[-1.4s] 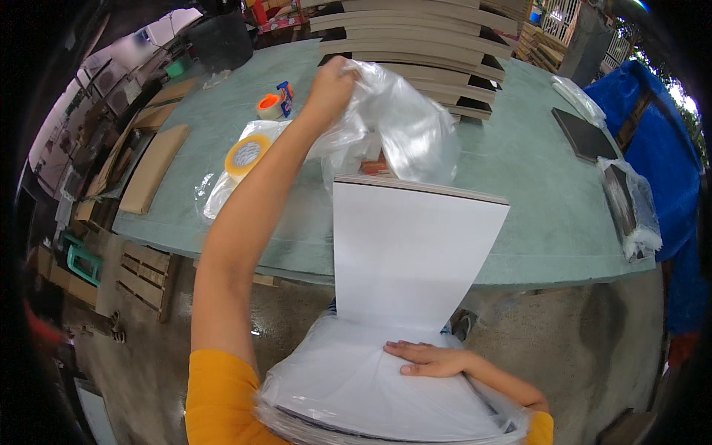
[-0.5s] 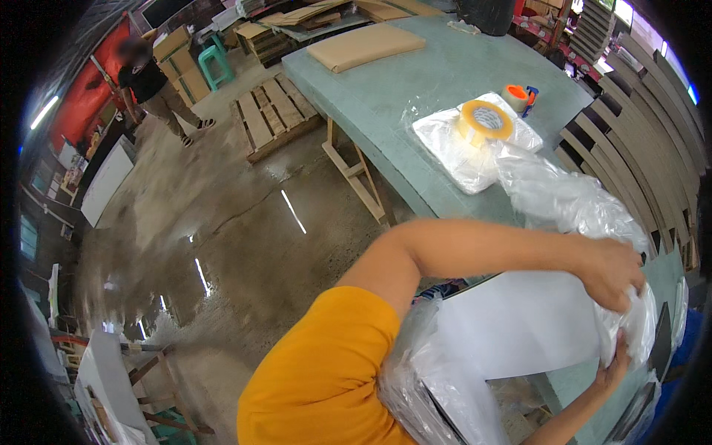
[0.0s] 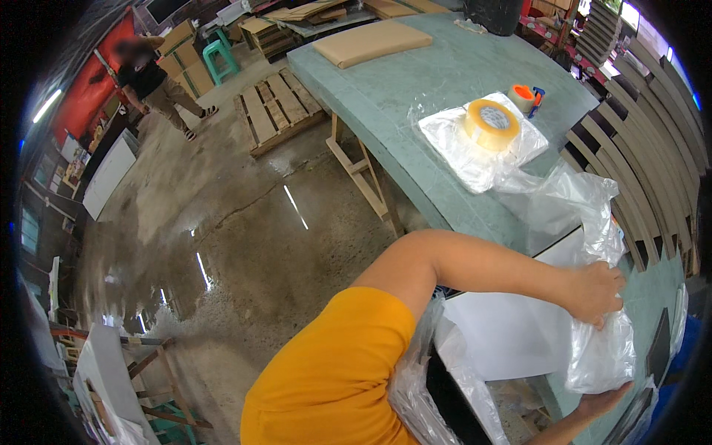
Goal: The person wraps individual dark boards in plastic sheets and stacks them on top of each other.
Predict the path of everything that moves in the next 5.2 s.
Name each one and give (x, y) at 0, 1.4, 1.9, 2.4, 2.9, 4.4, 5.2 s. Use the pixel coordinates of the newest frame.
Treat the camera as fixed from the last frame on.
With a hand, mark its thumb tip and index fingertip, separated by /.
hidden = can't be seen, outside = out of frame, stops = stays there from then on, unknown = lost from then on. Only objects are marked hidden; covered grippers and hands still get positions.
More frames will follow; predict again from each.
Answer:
bunch of clear plastic bags: (599, 323) (611, 211) (632, 243) (632, 261) (626, 199) (597, 270) (643, 296)
left hand: (603, 312)/(602, 303) (618, 198)/(611, 188) (630, 240)/(628, 221) (644, 260)/(646, 246) (632, 71)/(629, 60) (586, 252)/(579, 225) (622, 297)/(635, 287)
right hand: (627, 376)/(621, 362) (477, 392)/(476, 372) (640, 272)/(639, 264) (653, 266)/(652, 258) unknown

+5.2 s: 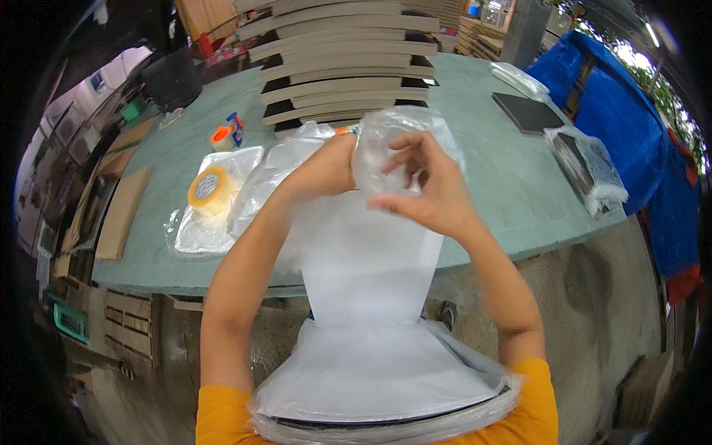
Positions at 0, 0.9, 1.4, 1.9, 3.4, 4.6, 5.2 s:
bunch of clear plastic bags: (395, 150) (348, 183) (403, 179) (422, 187) (416, 159) (269, 271) (265, 282)
black and white board: (367, 256) (367, 256) (367, 256) (367, 256) (367, 256) (367, 256) (362, 275)
clear plastic bag: hidden hidden hidden hidden hidden (406, 240) (364, 251)
left hand: (382, 177)/(389, 153) (279, 125)/(285, 118) (424, 118)/(411, 108) (420, 177)/(407, 164) (434, 128)/(422, 128) (274, 304)/(282, 292) (274, 258)/(284, 226)
right hand: (392, 177)/(397, 174) (480, 176)/(475, 172) (493, 157)/(485, 160) (523, 149)/(509, 147) (537, 125)/(505, 116) (480, 203)/(478, 188) (482, 253)/(473, 234)

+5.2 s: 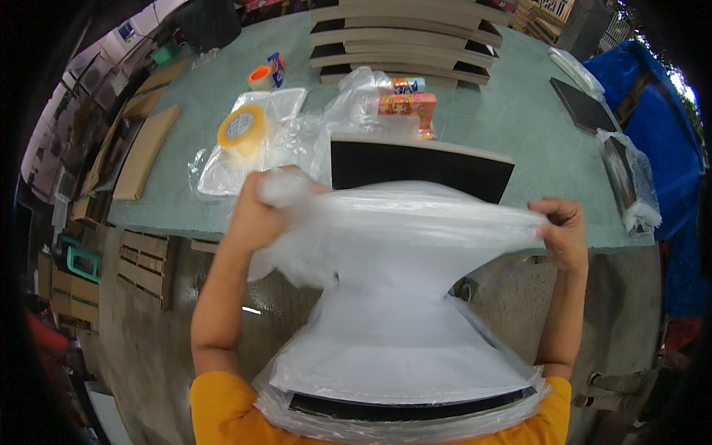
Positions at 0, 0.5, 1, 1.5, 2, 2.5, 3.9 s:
bunch of clear plastic bags: (291, 239) (291, 274) (305, 270) (383, 228) (427, 250) (415, 254) (398, 262)
black and white board: (398, 239) (401, 313) (395, 368) (406, 355) stops
clear plastic bag: (417, 217) (400, 316) (394, 365) (406, 355) stops
left hand: (305, 211)/(322, 175) (340, 288)/(334, 281) (388, 331)/(398, 324) (420, 130)/(415, 138) (435, 221)/(422, 220) (410, 222)/(402, 210) (342, 277)/(338, 271)
right hand: (530, 238)/(525, 215) (451, 303)/(451, 303) (420, 344)/(406, 322) (451, 273)/(450, 261) (488, 237)/(486, 234) (479, 303)/(456, 261) (444, 272)/(441, 274)

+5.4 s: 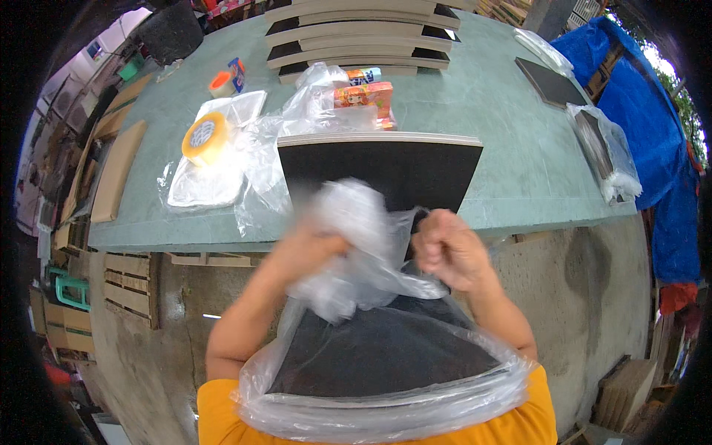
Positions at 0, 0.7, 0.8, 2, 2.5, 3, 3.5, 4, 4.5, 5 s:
bunch of clear plastic bags: (354, 250) (292, 227) (287, 219) (275, 222) (267, 239) (274, 206) (261, 244) (297, 303) (353, 248) (376, 227)
black and white board: (384, 189) (384, 189) (384, 189) (384, 189) (384, 189) (380, 216) (379, 279) (375, 332) (379, 345) (379, 345)
clear plastic bag: hidden hidden hidden (417, 225) (416, 223) (388, 201) (379, 276) (374, 336) (379, 347) (379, 347)
left hand: (335, 241)/(337, 226) (261, 203)/(250, 189) (260, 199)/(249, 181) (331, 282)/(335, 274) (299, 276)/(303, 261) (262, 201)/(286, 153) (285, 264)/(303, 272) (321, 327)/(333, 305) (393, 176)/(390, 201) (380, 214)/(376, 201)
right hand: (445, 221)/(442, 236) (449, 216)/(444, 223) (448, 219)/(443, 225) (467, 244)/(456, 224) (502, 182)/(504, 168) (496, 202)/(476, 160) (440, 265)/(433, 265) (461, 361)/(421, 352) (387, 268)/(382, 263) (442, 222)/(439, 222)

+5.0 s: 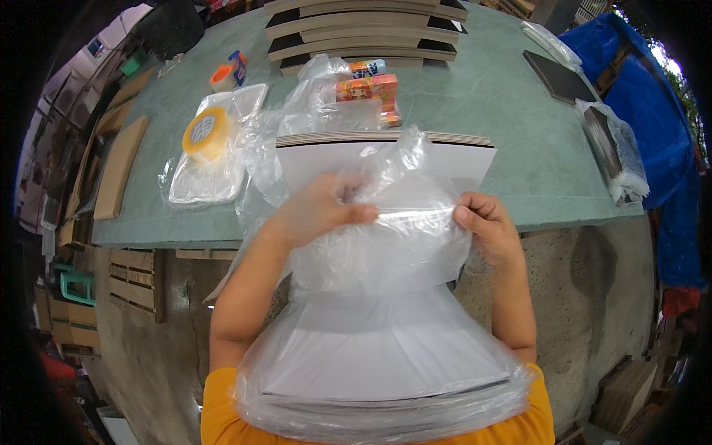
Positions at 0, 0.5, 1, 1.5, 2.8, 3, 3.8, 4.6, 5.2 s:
bunch of clear plastic bags: (378, 228) (392, 237) (403, 258) (337, 240) (256, 230) (255, 240) (254, 241) (277, 263) (345, 265)
black and white board: (380, 195) (380, 195) (380, 195) (380, 195) (380, 195) (380, 195) (379, 261) (383, 353) (384, 347)
clear plastic bag: hidden hidden hidden hidden (399, 263) (435, 233) (378, 265) (383, 356) (384, 350)
left hand: (383, 215)/(379, 200) (357, 209)/(363, 183) (388, 246)/(405, 216) (240, 204)/(231, 187) (312, 282)/(318, 275) (311, 297)/(314, 289) (280, 261)/(292, 245) (375, 327)/(372, 321) (359, 185)/(361, 204)
right hand: (448, 223)/(445, 222) (447, 237)/(442, 235) (464, 236)/(457, 228) (506, 235)/(499, 237) (472, 289)/(476, 268) (508, 185)/(509, 170) (471, 252)/(464, 245) (406, 329)/(390, 311) (400, 289)/(392, 285)

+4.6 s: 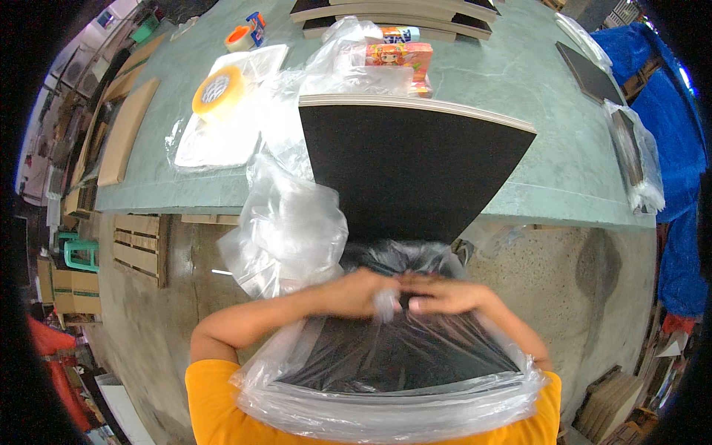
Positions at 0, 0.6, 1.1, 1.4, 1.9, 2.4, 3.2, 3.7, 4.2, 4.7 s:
bunch of clear plastic bags: (289, 234) (366, 241) (374, 240) (352, 253) (418, 245) (427, 229) (375, 219) (368, 214) (393, 222) (373, 272)
black and white board: (395, 336) (410, 337) stops
left hand: (389, 308)/(386, 301) (391, 156)/(390, 176) (369, 162)/(358, 168) (377, 195)/(361, 197) (429, 226)/(408, 219) (423, 208)/(406, 198) (324, 181)/(321, 179) (321, 183)/(313, 178) (418, 212)/(413, 201) (395, 256)/(401, 251)
right hand: (421, 313)/(403, 292) (422, 271)/(413, 266) (440, 259)/(429, 240) (459, 240)/(448, 236) (459, 288)/(454, 264) (463, 260)/(471, 237) (480, 228)/(469, 231) (523, 220)/(514, 238) (476, 218)/(469, 210) (459, 324)/(455, 310)

